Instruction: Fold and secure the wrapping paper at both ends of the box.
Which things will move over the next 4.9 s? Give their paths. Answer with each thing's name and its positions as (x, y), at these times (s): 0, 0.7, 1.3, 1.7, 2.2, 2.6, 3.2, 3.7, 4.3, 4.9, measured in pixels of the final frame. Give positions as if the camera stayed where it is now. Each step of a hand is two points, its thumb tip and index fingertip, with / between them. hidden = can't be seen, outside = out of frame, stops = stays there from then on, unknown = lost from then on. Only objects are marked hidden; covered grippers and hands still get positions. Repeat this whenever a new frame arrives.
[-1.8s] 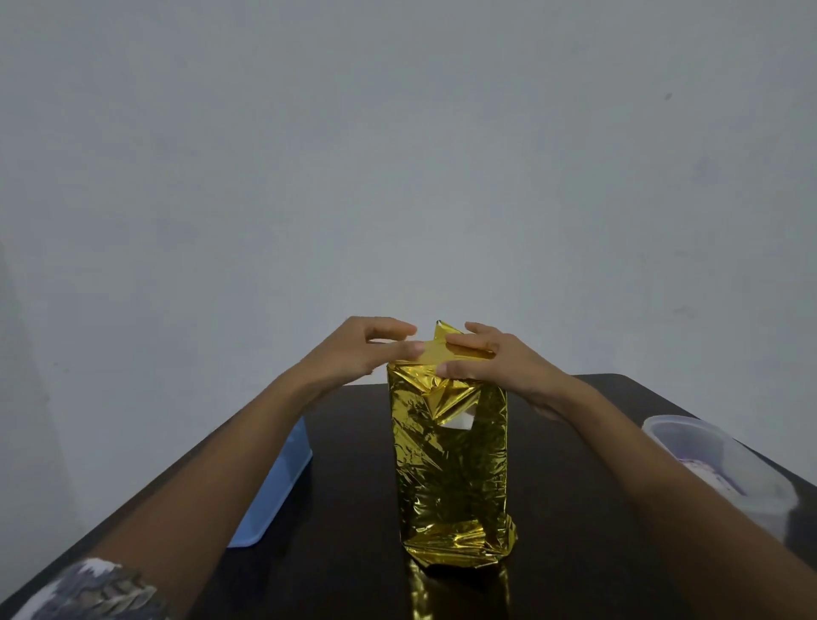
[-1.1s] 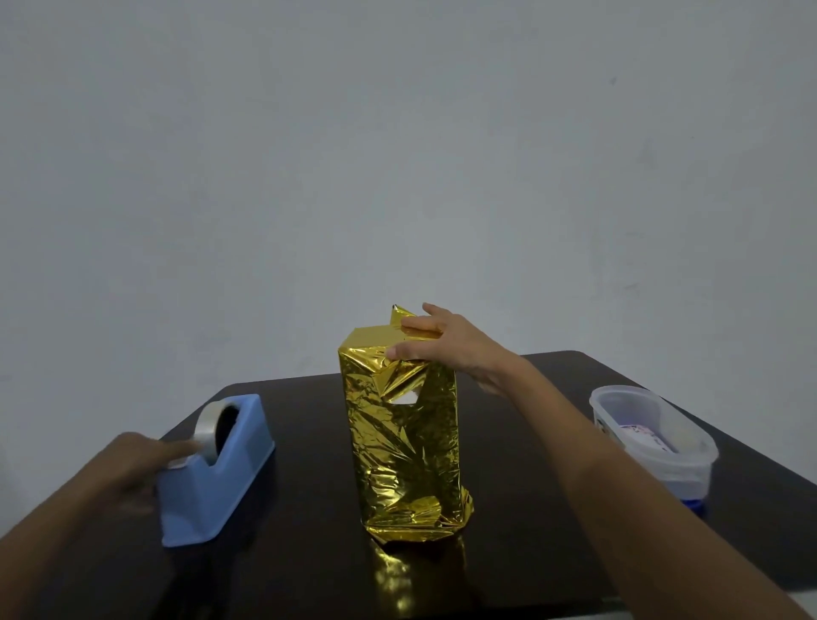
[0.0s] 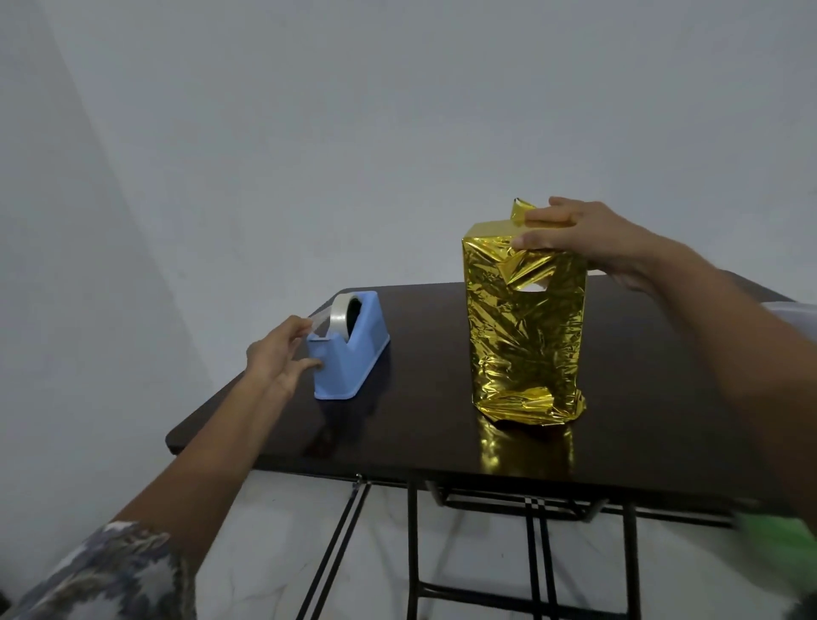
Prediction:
blue tape dispenser: (349, 345) (348, 344) (381, 349) stops
left hand: (312, 325)/(310, 327) (326, 344)/(320, 360) (361, 307)/(366, 315) (515, 199)/(519, 208) (518, 213)/(526, 218) (523, 222)/(526, 225) (536, 225)/(486, 196) (497, 160)/(501, 217) (533, 178)/(534, 177) (467, 154)/(465, 150)
right hand: (514, 240)/(521, 213) (505, 242)/(514, 220) (511, 243)/(519, 211) (508, 243)/(521, 206) (508, 244)/(519, 208) (505, 245)/(517, 210) (508, 242)/(560, 155) (516, 215)/(575, 147) (522, 302)/(581, 216) (522, 300)/(583, 220)

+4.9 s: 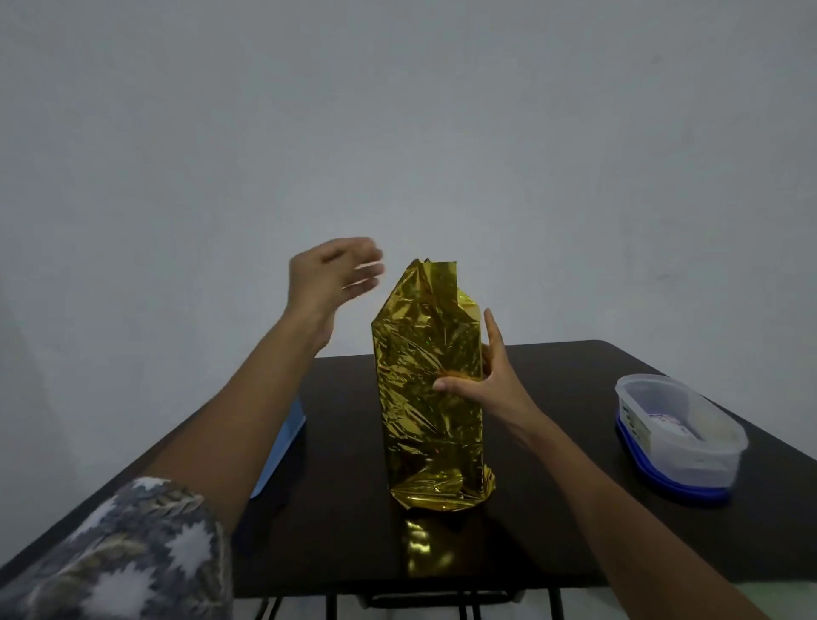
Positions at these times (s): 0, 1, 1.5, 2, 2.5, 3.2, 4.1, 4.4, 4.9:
blue tape dispenser: (282, 444) (296, 434) stops
left hand: (376, 251)/(375, 246) (311, 452)/(238, 414) (438, 299)/(418, 305) (424, 266)/(417, 259) (423, 266)/(416, 254) (425, 274)/(439, 263) (419, 275)/(431, 270) (422, 273)/(430, 275) (427, 281)/(431, 286)
right hand: (432, 385)/(482, 308) (432, 385)/(484, 310) (436, 391)/(474, 310) (462, 308)/(469, 288) (443, 289)/(453, 284) (436, 291)/(441, 280) (438, 281)/(430, 296) (430, 286)/(464, 247) (429, 329)/(486, 260)

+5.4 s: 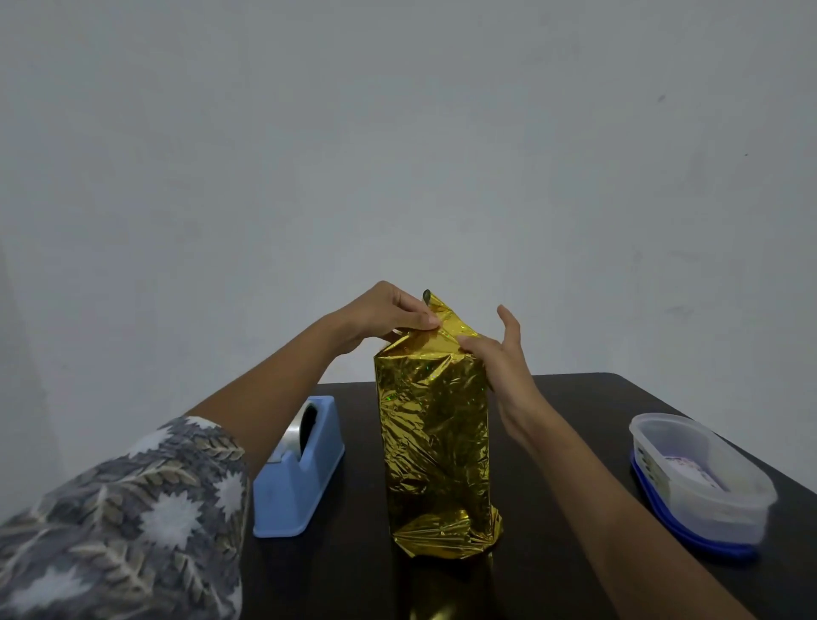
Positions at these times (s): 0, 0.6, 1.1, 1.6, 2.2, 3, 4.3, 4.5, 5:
left hand: (438, 319)/(441, 321) (441, 325)/(442, 322) (428, 295)/(435, 296) (427, 301)/(436, 300) (430, 307)/(432, 309) (427, 300)/(436, 301) (429, 308)/(433, 304) (434, 310)/(438, 305) (439, 324)/(439, 320)
right hand: (460, 336)/(496, 302) (460, 339)/(483, 303) (466, 342)/(466, 334) (475, 331)/(464, 344) (450, 362)/(487, 312) (459, 333)/(457, 320) (440, 378)/(495, 307) (443, 379)/(495, 304) (444, 375)/(488, 305)

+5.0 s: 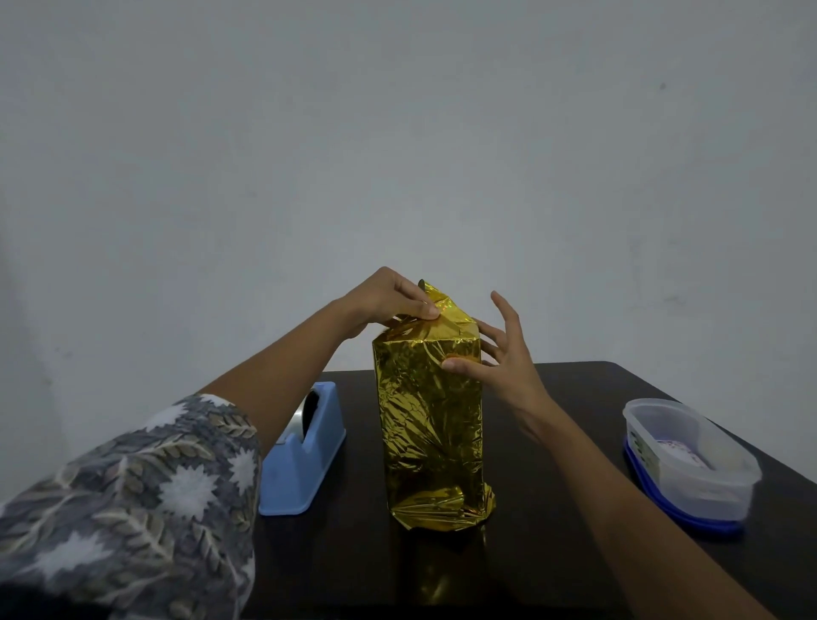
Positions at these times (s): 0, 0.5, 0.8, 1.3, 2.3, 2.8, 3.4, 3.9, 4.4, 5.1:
left hand: (438, 311)/(438, 307) (437, 303)/(435, 301) (439, 311)/(438, 306) (445, 322)/(430, 299) (435, 327)/(419, 343) (418, 307)/(411, 330) (290, 438)/(275, 443) (280, 421)/(278, 423) (279, 422)/(277, 423) (279, 444)/(276, 448)
right hand: (442, 359)/(486, 292) (463, 328)/(490, 298) (465, 331)/(488, 298) (468, 331)/(487, 301) (410, 327)/(446, 340) (413, 330)/(443, 339) (420, 331)/(444, 342) stops

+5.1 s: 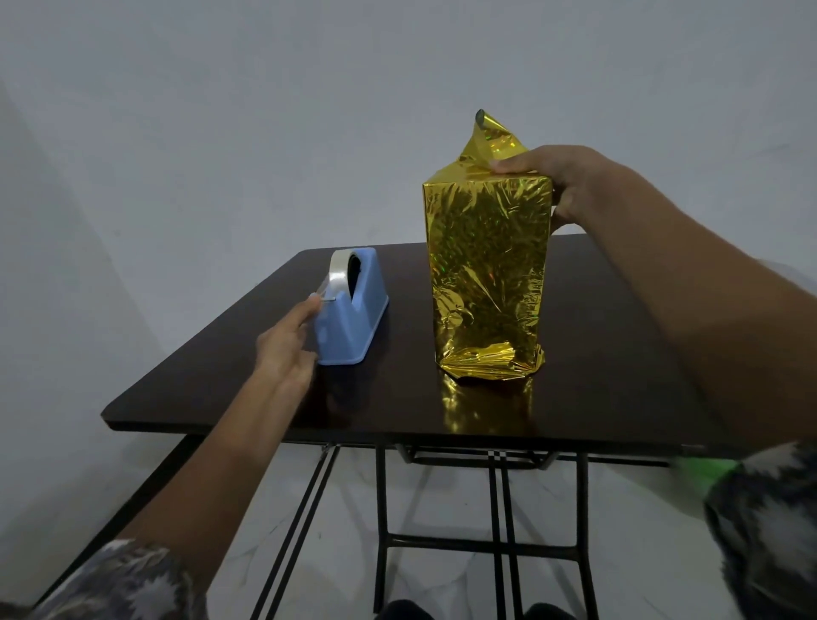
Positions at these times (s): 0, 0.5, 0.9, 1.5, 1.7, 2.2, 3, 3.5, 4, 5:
blue tape dispenser: (350, 307) (346, 306) (342, 252) (342, 252) (342, 252) (342, 252) (342, 252) (342, 252) (343, 304) (342, 304)
left hand: (326, 300)/(324, 303) (328, 304)/(320, 320) (335, 318)/(328, 322) (493, 148)/(466, 166) (489, 158)/(459, 177) (485, 162)/(446, 155) (482, 164)/(444, 179) (327, 243)/(323, 271) (341, 291)/(329, 298) (331, 310)/(328, 325)
right hand: (481, 172)/(498, 181) (477, 171)/(495, 181) (477, 174)/(488, 182) (488, 166)/(544, 152) (491, 166)/(546, 152) (482, 166)/(541, 148) (483, 167)/(541, 156) (522, 89)/(529, 81) (328, 312)/(341, 297) (341, 319)/(350, 290)

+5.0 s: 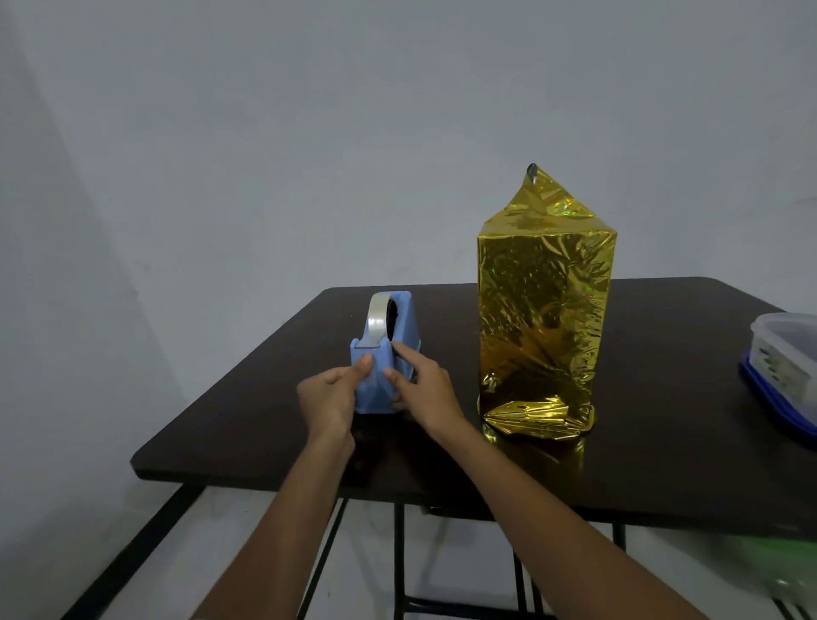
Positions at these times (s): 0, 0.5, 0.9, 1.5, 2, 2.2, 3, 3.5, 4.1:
box wrapped in gold foil: (543, 322) (543, 322) (551, 326) (546, 329) (552, 330) (546, 330) (544, 325) (543, 333) (546, 340)
blue tape dispenser: (384, 352) (409, 361) stops
left hand: (374, 358)/(370, 373) (550, 162)/(544, 170) (595, 198)/(582, 209) (595, 212)/(568, 218) (589, 218)/(580, 210) (587, 217)/(489, 176) (608, 167)/(514, 204) (509, 261)/(498, 254) (566, 266)/(516, 257)
right hand: (383, 367)/(390, 337) (589, 211)/(647, 163) (559, 259)/(622, 193) (554, 259)/(619, 193) (556, 260)/(633, 192) (556, 262)/(630, 193) (560, 267)/(619, 190) (586, 261)/(624, 247) (569, 272)/(544, 280)

